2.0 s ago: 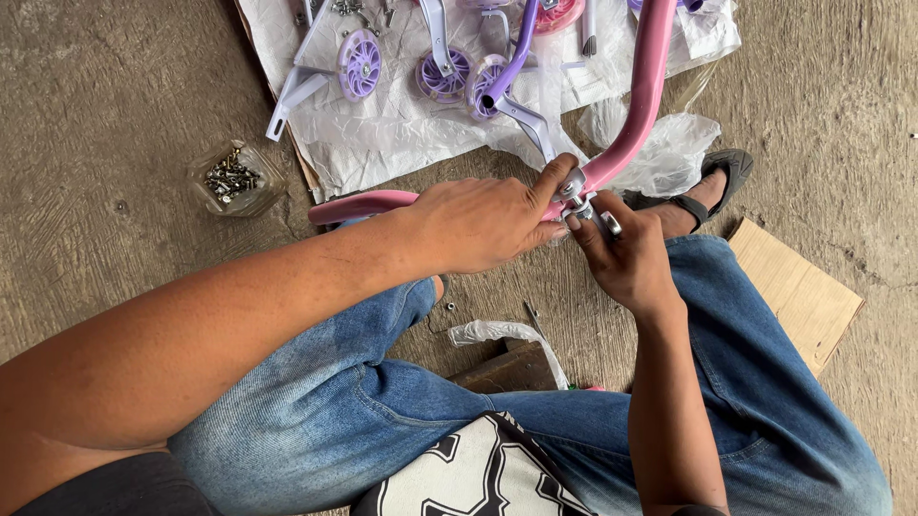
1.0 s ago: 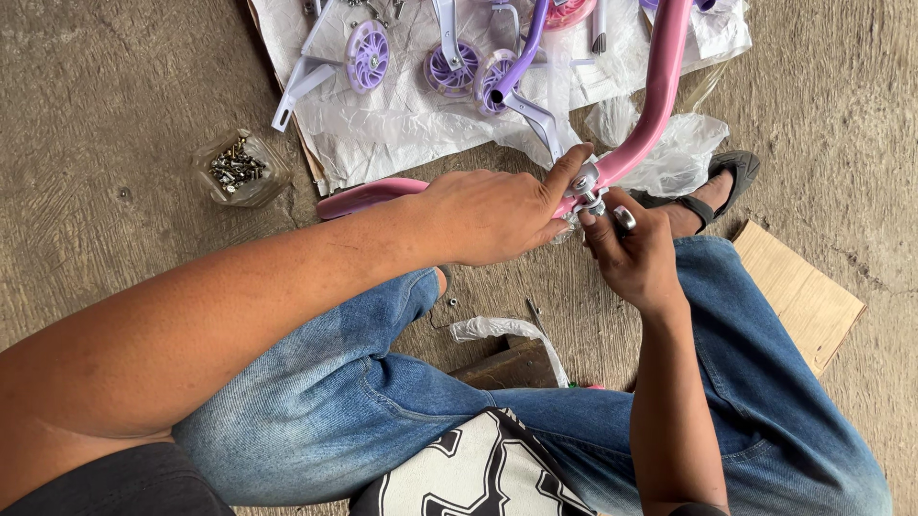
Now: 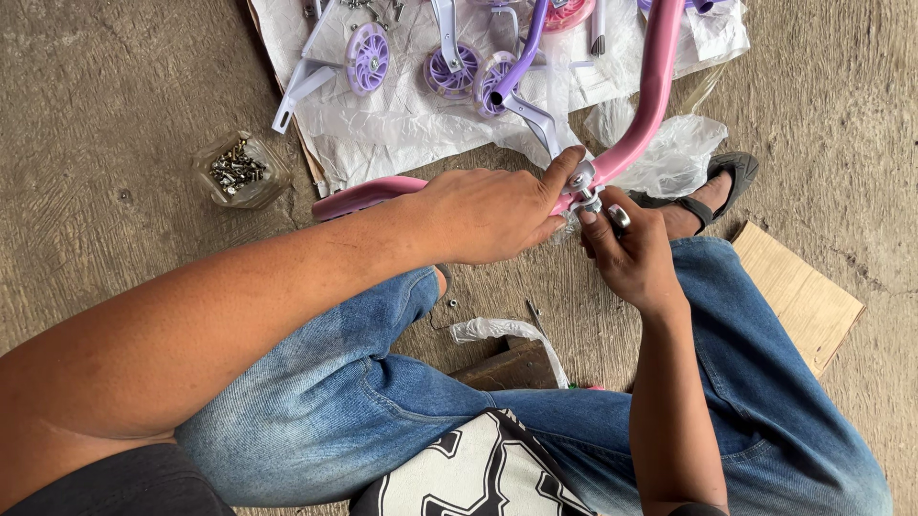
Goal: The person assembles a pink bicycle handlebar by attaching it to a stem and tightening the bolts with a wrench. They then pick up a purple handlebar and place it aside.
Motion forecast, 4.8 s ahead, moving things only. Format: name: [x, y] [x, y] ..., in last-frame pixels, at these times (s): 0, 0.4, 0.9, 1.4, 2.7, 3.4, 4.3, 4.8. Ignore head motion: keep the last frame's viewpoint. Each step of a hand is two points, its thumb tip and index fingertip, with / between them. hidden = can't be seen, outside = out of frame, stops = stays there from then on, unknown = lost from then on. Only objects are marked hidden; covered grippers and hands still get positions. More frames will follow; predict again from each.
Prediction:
pink handlebar with white stem: [581, 189] [573, 189] [553, 174] [566, 187] [582, 209] [566, 228] [584, 214] [598, 218]
silver combination wrench: [617, 218] [630, 213] [693, 240] [640, 233] [692, 191] [671, 216] [611, 273] [623, 279]
left hand: [560, 227]/[569, 144] [555, 225]/[563, 146] [535, 211]/[543, 138] [543, 218]/[553, 154] [563, 249]/[575, 175] [541, 259]/[547, 202] [561, 249]/[581, 168] [568, 256]/[602, 170]
right hand: [584, 212]/[582, 213] [605, 203]/[584, 206] [691, 257]/[704, 235] [628, 255]/[627, 226] [720, 175]/[707, 203] [711, 203]/[679, 203] [611, 258]/[579, 242] [627, 258]/[584, 236]

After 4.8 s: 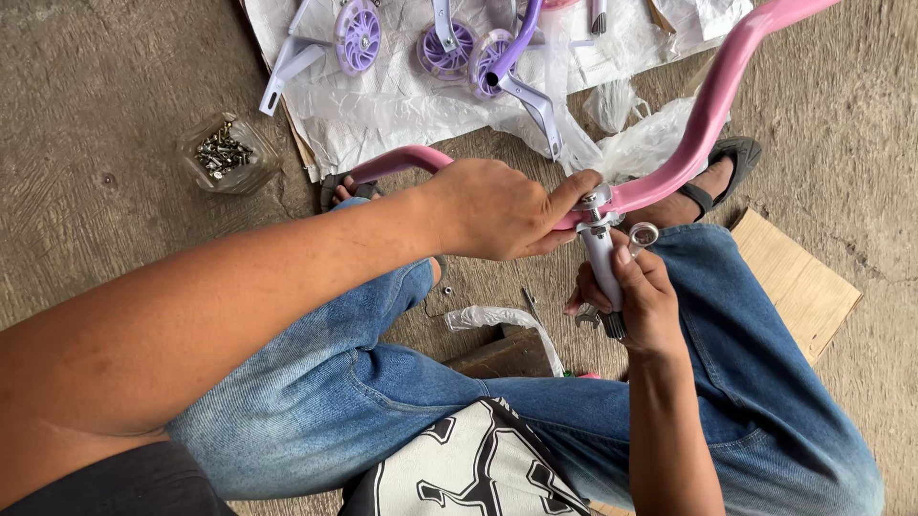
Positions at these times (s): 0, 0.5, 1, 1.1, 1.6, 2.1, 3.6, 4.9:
pink handlebar with white stem: [595, 206] [584, 196] [599, 207] [602, 204] [600, 218] [623, 236] [626, 224] [626, 212]
silver combination wrench: [620, 269] [608, 266] [612, 271] [619, 270] [619, 282] [644, 305] [636, 301] [628, 293]
left hand: [563, 246]/[600, 156] [574, 234]/[538, 193] [581, 244]/[544, 222] [579, 244]/[544, 218] [585, 258]/[554, 240] [594, 280]/[551, 249] [595, 259]/[543, 224] [586, 218]/[600, 167]
right hand: [624, 248]/[580, 225] [612, 245]/[568, 228] [612, 258]/[579, 256] [614, 255]/[583, 259] [626, 273]/[593, 281] [647, 298]/[609, 304] [635, 283]/[595, 272] [632, 271]/[591, 259]

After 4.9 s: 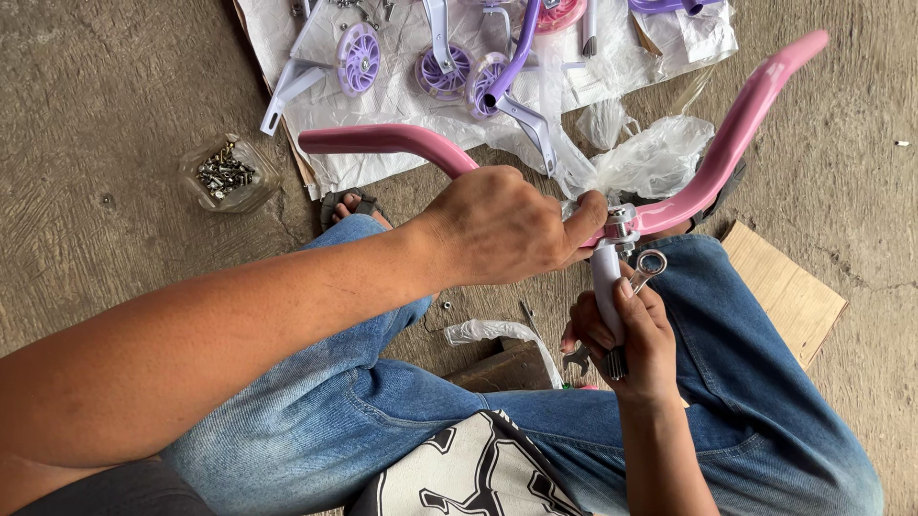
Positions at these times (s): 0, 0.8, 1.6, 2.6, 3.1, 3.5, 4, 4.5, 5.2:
pink handlebar with white stem: [618, 225] [624, 238] [640, 285] [628, 273] [618, 265] [618, 263] [594, 244] [649, 156] [690, 204]
silver combination wrench: [622, 304] [686, 286] [758, 343] [753, 315] [690, 225] [583, 270] [481, 313] stops
left hand: [579, 231]/[592, 182] [582, 229]/[603, 188] [591, 256]/[587, 239] [585, 256]/[605, 225] [565, 248]/[604, 221] [586, 240]/[601, 207] [557, 250]/[547, 201] [616, 260]/[582, 242] [648, 365]/[712, 300]
right hand: [626, 283]/[585, 271] [686, 279]/[659, 272] [828, 398]/[743, 334] [874, 341]/[773, 308] [681, 283]/[674, 235] [723, 216]/[716, 171] [672, 273]/[660, 228] [716, 134]/[751, 68] [731, 223]/[663, 224]

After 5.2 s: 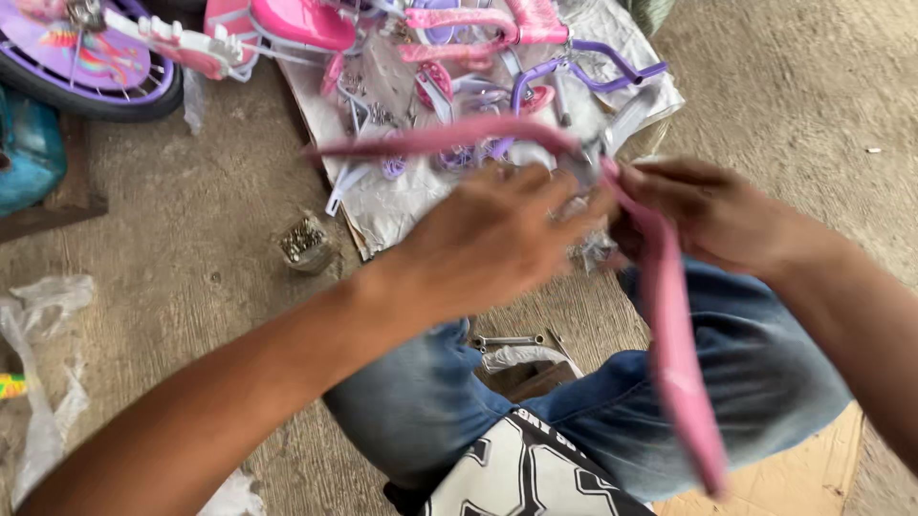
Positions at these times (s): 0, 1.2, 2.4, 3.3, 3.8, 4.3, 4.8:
pink handlebar with white stem: [595, 162] [555, 479] [554, 462] [553, 471] [548, 471] [552, 476] [558, 475]
silver combination wrench: [508, 341] [508, 341] [594, 434] [595, 460] [591, 455] [599, 473] [565, 499]
left hand: [583, 257]/[604, 199] [558, 420]/[565, 457] [551, 393]/[548, 415] [560, 400]/[548, 423] [561, 399]/[548, 423] [567, 406]/[553, 430] [574, 409]/[561, 427]
right hand: [640, 179]/[605, 198] [566, 343]/[569, 339] [633, 462]/[603, 437] [616, 492]/[618, 477] [643, 503]/[607, 465] outside/[618, 488] outside

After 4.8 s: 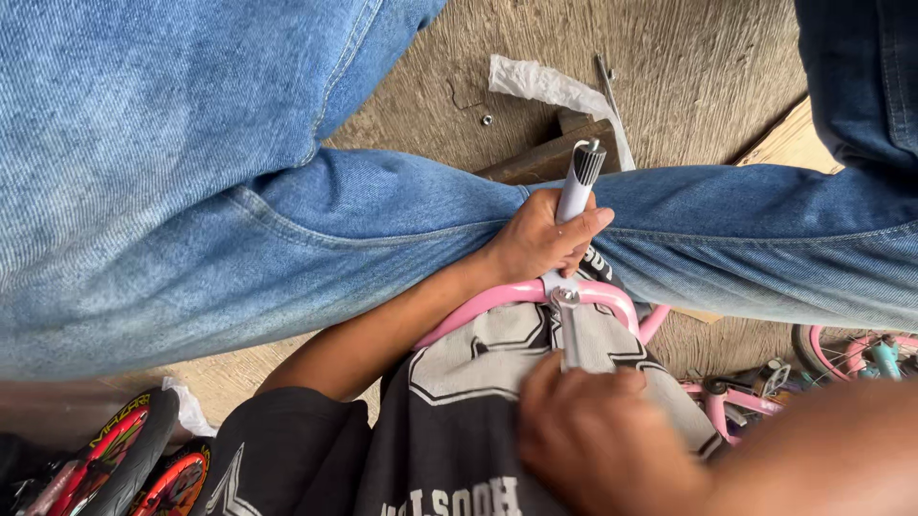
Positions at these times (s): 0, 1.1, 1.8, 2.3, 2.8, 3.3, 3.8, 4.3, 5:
pink handlebar with white stem: [562, 292] [561, 300] [561, 302] [558, 287] [552, 288] [550, 295] [543, 316] [541, 311] [547, 309]
silver combination wrench: [571, 351] [604, 274] [633, 335] [622, 329] [609, 272] [613, 275] [611, 301] [611, 295] [615, 292]
left hand: [604, 216]/[580, 233] [597, 222]/[569, 241] [613, 227]/[582, 246] [601, 206]/[572, 228] [589, 202]/[558, 224] [589, 210]/[564, 236] [595, 245]/[566, 261] [591, 232]/[562, 251] [594, 223]/[566, 245]
right hand: [563, 411]/[564, 364] [615, 278]/[628, 266] [673, 372]/[649, 356] [672, 393]/[654, 303] [651, 275]/[621, 259] [606, 317]/[609, 303] [597, 337]/[604, 315] [595, 330]/[605, 313] [598, 327]/[612, 315]

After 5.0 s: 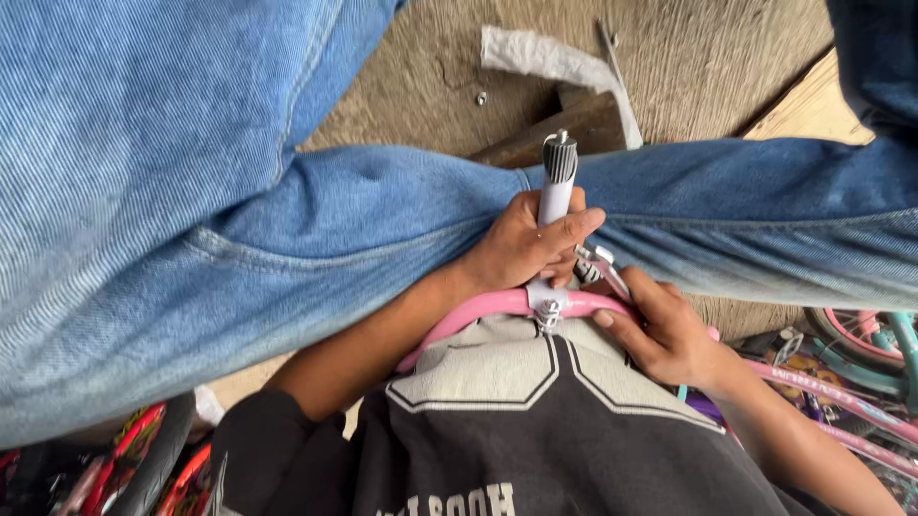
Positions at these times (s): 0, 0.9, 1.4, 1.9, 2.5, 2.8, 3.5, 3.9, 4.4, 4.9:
pink handlebar with white stem: [548, 304] [550, 301] [545, 303] [547, 282] [542, 276] [544, 276] [586, 274] [559, 280] [540, 304] [546, 319]
silver combination wrench: [617, 282] [616, 279] [614, 277] [610, 248] [604, 240] [604, 240] [652, 241] [624, 252] [613, 274] [625, 285]
left hand: [594, 216]/[565, 239] [598, 213]/[569, 233] [591, 218]/[563, 233] [584, 193]/[561, 215] [579, 182]/[563, 200] [580, 175]/[566, 202] [631, 169]/[593, 195] [600, 177]/[564, 203] [589, 178]/[551, 216] [632, 148]/[568, 199]
right hand: [600, 318]/[614, 305] [598, 317]/[617, 309] [594, 315]/[592, 297] [595, 288]/[584, 278] [591, 280]/[582, 275] [592, 279]/[581, 270] [628, 279]/[615, 269] [601, 285]/[595, 277] [589, 317]/[576, 293] [627, 315]/[611, 277]

